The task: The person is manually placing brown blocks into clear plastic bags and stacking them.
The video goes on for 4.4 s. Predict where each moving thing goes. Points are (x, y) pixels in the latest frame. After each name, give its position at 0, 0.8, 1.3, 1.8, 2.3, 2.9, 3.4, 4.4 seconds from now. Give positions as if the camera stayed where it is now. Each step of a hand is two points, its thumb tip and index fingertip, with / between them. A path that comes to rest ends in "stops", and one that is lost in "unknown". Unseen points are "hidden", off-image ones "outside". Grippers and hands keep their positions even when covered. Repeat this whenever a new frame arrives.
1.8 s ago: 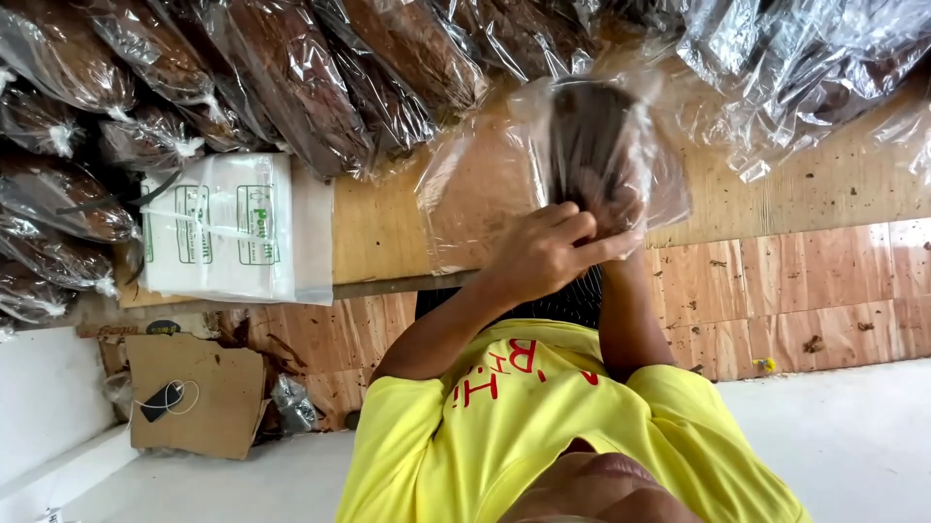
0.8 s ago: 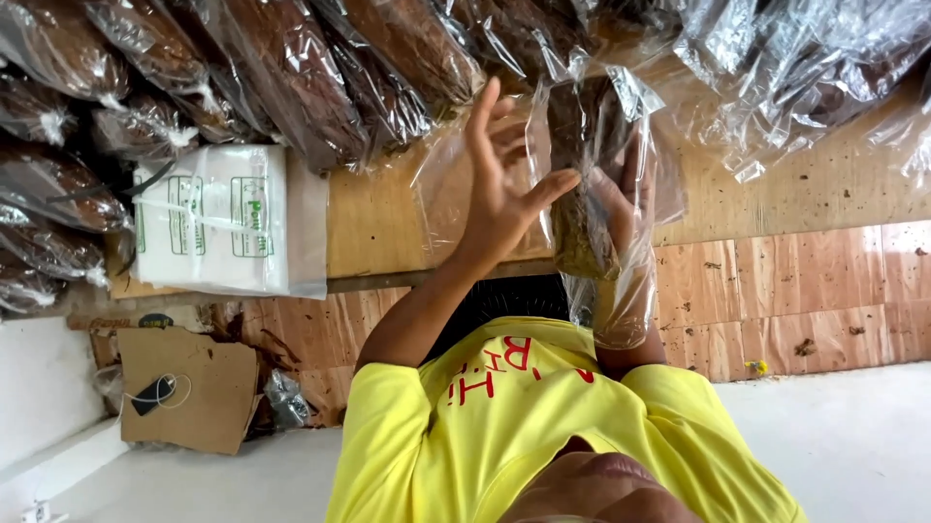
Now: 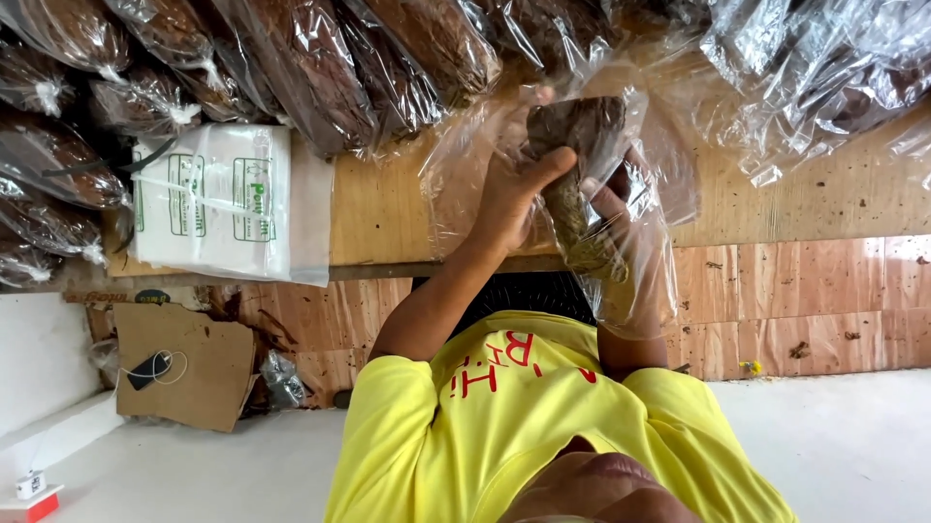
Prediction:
dark brown leaf bundle with greenish end: (582, 177) (538, 125) (488, 71) (605, 113) (615, 179) outside outside hidden
clear plastic bag: (599, 189) (566, 135) (537, 81) (608, 118) (620, 186) outside outside hidden
left hand: (560, 162)/(545, 100) (569, 142)/(558, 124) (505, 63)/(479, 49) (606, 132)/(588, 122) (537, 101)/(509, 42) (548, 115)/(549, 96) (567, 136)/(570, 115) (610, 198)/(612, 156)
right hand: (582, 187)/(591, 140) (577, 179)/(608, 145) (697, 189)/(794, 99) (598, 219)/(629, 158) (628, 243)/(635, 197) outside outside (704, 219)/(720, 178)

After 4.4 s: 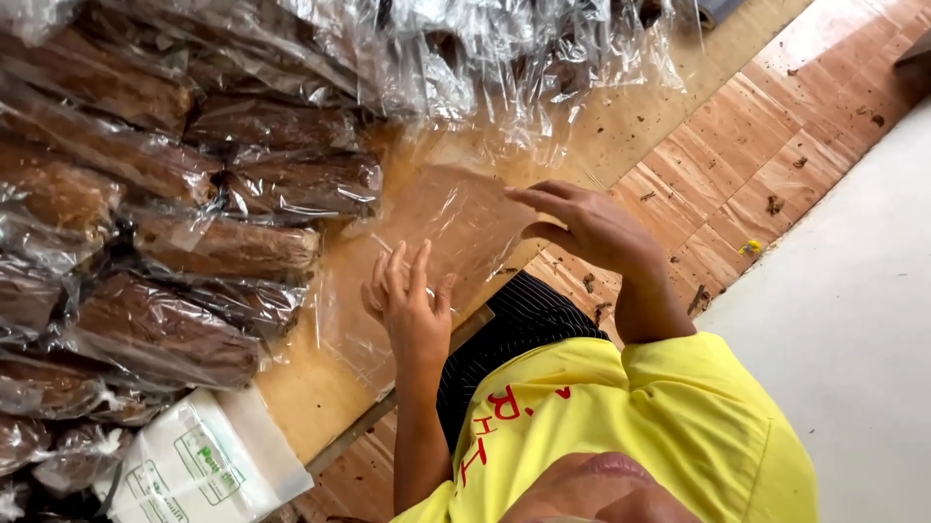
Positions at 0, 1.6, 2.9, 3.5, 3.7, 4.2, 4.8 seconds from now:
brown leaf bundle in clear plastic: hidden (387, 248) (310, 269) (487, 194) (530, 172) (572, 195) (577, 193)
left hand: (452, 271)/(427, 244) (418, 301)/(410, 202) (442, 263)/(443, 242) (499, 251)/(491, 263) (534, 266)/(509, 260) (532, 271)/(521, 268) (525, 276)/(525, 262)
right hand: (523, 233)/(510, 196) (544, 209)/(537, 212) (455, 285)/(442, 260) (457, 272)/(508, 156) (485, 221)/(518, 162) (590, 153)/(614, 90) (594, 152)/(597, 111)

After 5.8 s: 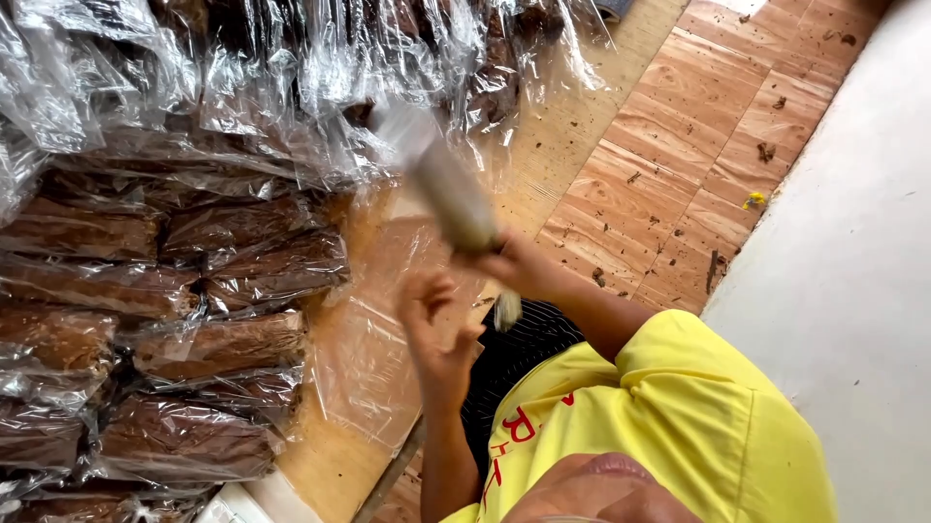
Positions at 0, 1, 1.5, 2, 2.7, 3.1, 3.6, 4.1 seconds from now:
brown leaf bundle in clear plastic: (444, 186) (382, 360) (367, 366) (378, 348) (514, 24) (502, 39) hidden hidden
left hand: (483, 333)/(420, 282) (351, 351)/(305, 343) (300, 384)/(279, 374) (310, 371)/(299, 352) (329, 359)/(323, 352) (340, 355)/(330, 349) (409, 319)/(374, 303) (416, 325)/(376, 306)
right hand: (464, 265)/(459, 260) (455, 371)/(397, 311) (441, 369)/(393, 336) (469, 319)/(439, 331) (513, 8)/outside (497, 116)/(492, 73) (466, 268)/(442, 236) (452, 320)/(428, 292)

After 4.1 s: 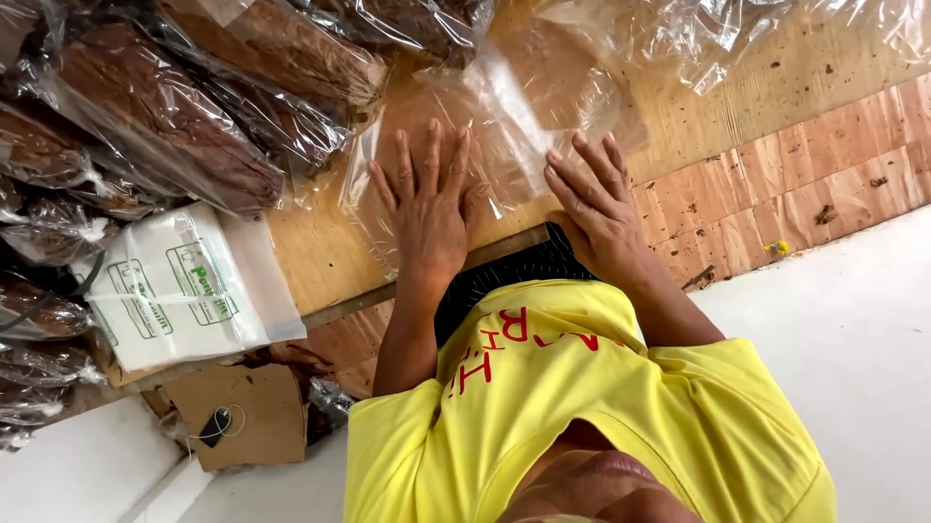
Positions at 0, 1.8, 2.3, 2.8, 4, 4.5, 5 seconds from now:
left hand: (487, 182)/(465, 131) (501, 189)/(521, 177) (463, 196)/(474, 186) (459, 190)/(469, 181) (496, 204)/(511, 191) (529, 199)/(541, 184) (537, 217)/(553, 211)

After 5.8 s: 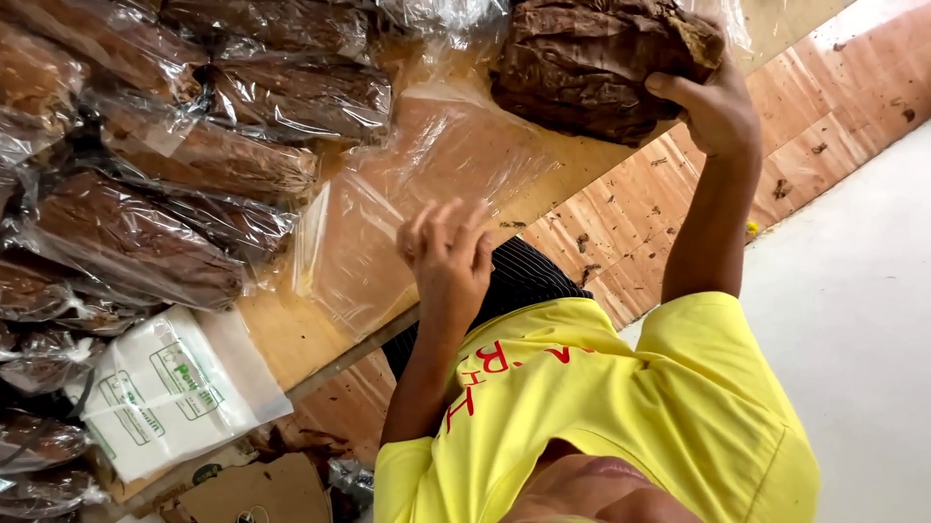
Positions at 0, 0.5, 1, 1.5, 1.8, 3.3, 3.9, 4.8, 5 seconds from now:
brown leaf bundle with protruding stems: (604, 65) (608, 70) (608, 70) (608, 70) (608, 70) (608, 70) (608, 70) (608, 70) (588, 39)
narrow dark brown leaf bundle: (575, 105) (553, 108) stops
wide brown leaf bundle: (604, 17) (628, 42) stops
clear plastic bag: (422, 189) (422, 189) (400, 189) (405, 194) (401, 208) (408, 210) (388, 233) (408, 178) (412, 183)
left hand: (489, 234)/(484, 208) (444, 208)/(417, 181) (409, 216)/(400, 216) (423, 227)/(405, 222) (377, 238)/(368, 235) (455, 236)/(435, 217) (432, 246)/(424, 250) (377, 220)/(389, 195) (392, 238)/(395, 196)
right hand: (654, 84)/(673, 21) (628, 136)/(636, 138) (491, 179)/(488, 154) (472, 158)/(491, 119) (467, 157)/(480, 138) (492, 168)/(503, 197) (450, 253)/(480, 240) (549, 154)/(558, 117) (573, 95)/(594, 32)

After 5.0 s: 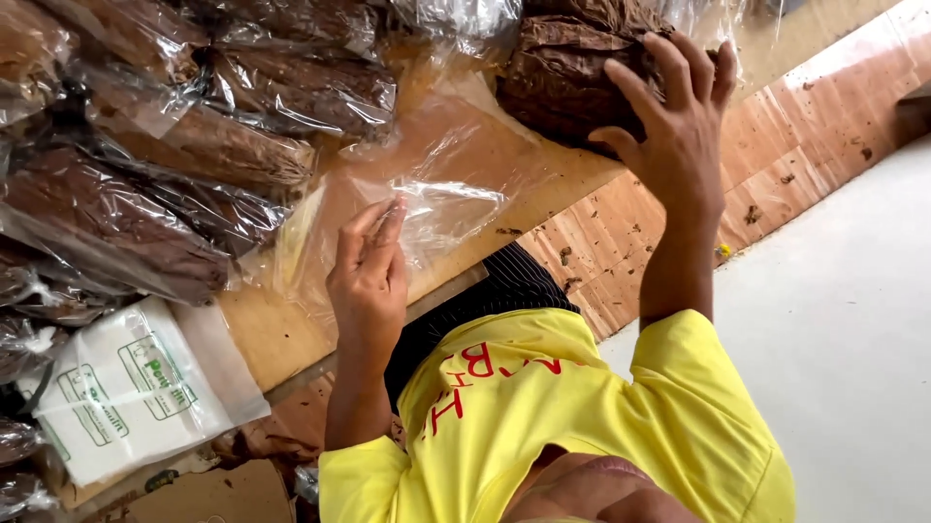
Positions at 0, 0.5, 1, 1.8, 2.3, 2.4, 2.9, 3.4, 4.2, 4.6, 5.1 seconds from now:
brown leaf bundle with protruding stems: (596, 70) (609, 46) (565, 177) (523, 174) (451, 211) (469, 214) (487, 193) (478, 186) (466, 201) (491, 190) (475, 192)
clear plastic bag: (429, 189) (430, 199) (432, 163) (408, 161) (418, 147) (417, 137) (406, 139) (405, 153) (435, 186) (443, 176) (477, 178)
left hand: (395, 244)/(406, 201) (391, 249)/(398, 206) (423, 193)/(421, 137) (409, 193)/(357, 157) (458, 208)/(385, 159) (452, 210)/(401, 156) (419, 189)/(399, 145) (425, 194)/(487, 158) (486, 257)/(516, 234) (483, 259)/(518, 233) (526, 306)/(560, 289)
right hand: (579, 120)/(604, 64) (629, 71)/(652, 26) (583, 203)/(596, 171) (527, 214)/(560, 161) (474, 268)/(462, 226) (482, 274)/(482, 223) (497, 246)/(497, 215) (496, 238)/(487, 203) (493, 242)/(490, 229) (539, 223)/(536, 222) (495, 222)/(488, 200)

